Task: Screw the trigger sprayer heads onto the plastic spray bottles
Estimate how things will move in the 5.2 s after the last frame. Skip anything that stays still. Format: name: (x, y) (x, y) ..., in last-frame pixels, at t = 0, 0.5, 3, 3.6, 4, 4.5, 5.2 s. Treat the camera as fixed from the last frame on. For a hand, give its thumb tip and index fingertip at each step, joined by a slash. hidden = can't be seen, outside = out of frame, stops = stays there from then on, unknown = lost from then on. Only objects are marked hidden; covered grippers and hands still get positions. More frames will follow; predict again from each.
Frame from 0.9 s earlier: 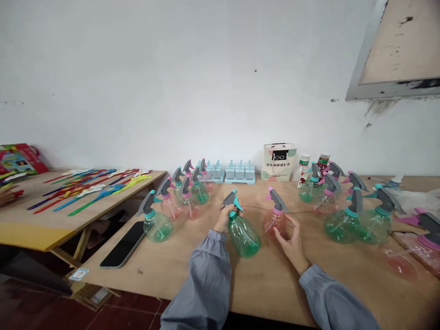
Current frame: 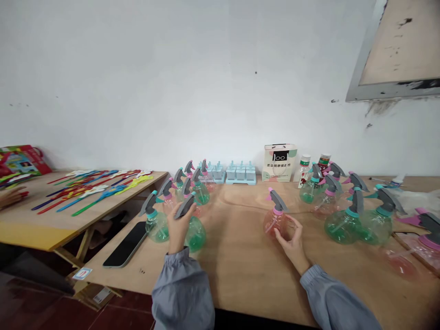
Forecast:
green spray bottle: (192, 228) (182, 224) stops
pink spray bottle: (276, 220) (276, 220) (256, 234) (256, 236) (255, 235) (244, 227) (229, 205)
green spray bottle: (344, 223) (344, 223) (307, 223) (293, 224) stops
left hand: (197, 203)/(191, 203) (175, 202)/(169, 204) (246, 208)/(249, 206) (253, 212)/(254, 207) (250, 211)/(251, 207) (242, 205)/(244, 196) (235, 211)/(226, 198)
right hand: (276, 228)/(288, 216) (276, 228)/(288, 216) (307, 216)/(325, 206) (292, 219)/(308, 208) (292, 221)/(305, 210) (292, 221)/(304, 210) (291, 221)/(298, 212)

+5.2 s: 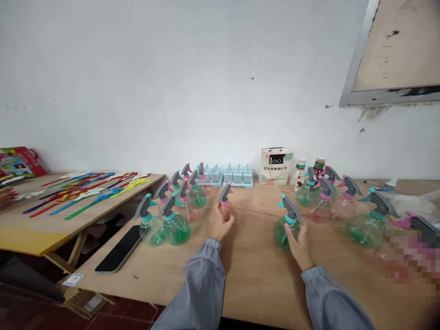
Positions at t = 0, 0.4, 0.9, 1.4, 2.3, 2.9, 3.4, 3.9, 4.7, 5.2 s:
pink spray bottle: (225, 208) (222, 202) (218, 184) (217, 180) stops
green spray bottle: (286, 228) (283, 226) (281, 225) (277, 226) (256, 227) (251, 235) (246, 238) (245, 241) (242, 235) (222, 207)
pink spray bottle: (320, 205) (320, 205) (320, 205) (320, 205) (321, 204) (307, 209) (285, 216) stops
left hand: (230, 214)/(222, 201) (229, 208)/(214, 197) (223, 193)/(213, 186) (223, 187)/(213, 184) (261, 216)/(250, 197) (255, 221)/(253, 204) (248, 216)/(247, 210) (250, 221)/(251, 211) (242, 212)/(241, 208) (224, 194)/(220, 196)
right hand: (286, 224)/(293, 215) (280, 226)/(289, 217) (276, 229)/(285, 219) (272, 232)/(282, 220) (305, 206)/(327, 201) (295, 208)/(315, 204) (274, 220)/(289, 209) (275, 219)/(290, 209) (275, 219)/(291, 207) (300, 203)/(358, 186)

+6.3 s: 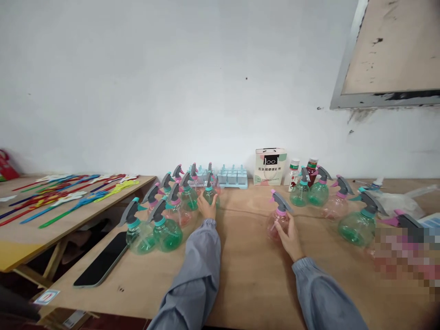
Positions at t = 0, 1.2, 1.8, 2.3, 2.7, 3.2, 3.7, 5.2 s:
pink spray bottle: (278, 219) hidden (249, 239) (243, 252) (241, 257) (244, 257) (241, 261) (198, 207)
green spray bottle: (299, 192) (298, 191) (269, 226) (268, 229) stops
right hand: (275, 222)/(282, 212) (293, 184)/(304, 180) (266, 229)/(268, 220) (265, 229)/(269, 218) stops

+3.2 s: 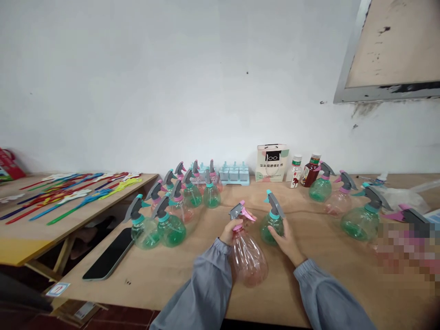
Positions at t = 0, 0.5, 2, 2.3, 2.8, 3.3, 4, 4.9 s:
pink spray bottle: (247, 251) (245, 255) (200, 204) (204, 206) stops
green spray bottle: (272, 225) (272, 224) (271, 225) (250, 228) (247, 228) (244, 229) (249, 244) (249, 252)
pink spray bottle: (398, 244) (398, 244) (398, 244) (398, 244) (366, 242) (348, 241) (278, 222) (277, 223)
left hand: (242, 220)/(248, 218) (242, 218)/(248, 219) (212, 205)/(194, 202) (259, 224)/(244, 200) unknown
right hand: (269, 225)/(273, 215) (269, 226)/(273, 214) (270, 226)/(273, 212) (258, 246)/(255, 220) unknown

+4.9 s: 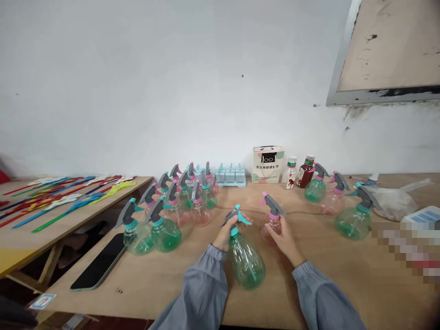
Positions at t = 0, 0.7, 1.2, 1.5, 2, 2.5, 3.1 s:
green spray bottle: (245, 255) (245, 253) (209, 238) (192, 236) (191, 230) stops
pink spray bottle: (272, 225) (272, 224) (272, 224) (272, 224) (272, 225) (265, 223) (240, 230)
left hand: (237, 214)/(242, 218) (235, 214)/(242, 217) (219, 214)/(217, 210) (193, 211)/(187, 211) (182, 210)/(180, 212) (226, 221)/(211, 207) (245, 208)/(239, 198)

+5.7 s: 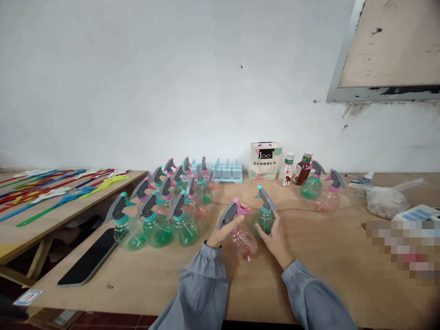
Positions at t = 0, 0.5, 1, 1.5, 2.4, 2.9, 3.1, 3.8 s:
pink spray bottle: (241, 237) (224, 217) (223, 196) (222, 177) stops
green spray bottle: (265, 218) (264, 218) (265, 219) (264, 218) (249, 222) (235, 228) (239, 228) (240, 237)
pink spray bottle: (329, 195) (329, 195) (329, 195) (329, 195) (329, 195) (327, 196) (316, 199) (272, 211)
left hand: (243, 214)/(243, 210) (234, 202)/(227, 194) (230, 203)/(219, 194) (225, 182)/(219, 174) (252, 208)/(243, 190) (236, 209)/(238, 198) (237, 208)/(238, 198) (237, 215)/(243, 204)
right hand: (257, 223)/(270, 210) (256, 224)/(270, 210) (257, 224)/(270, 210) (257, 225)/(270, 210) (280, 215)/(289, 202) (313, 200)/(333, 200) unknown

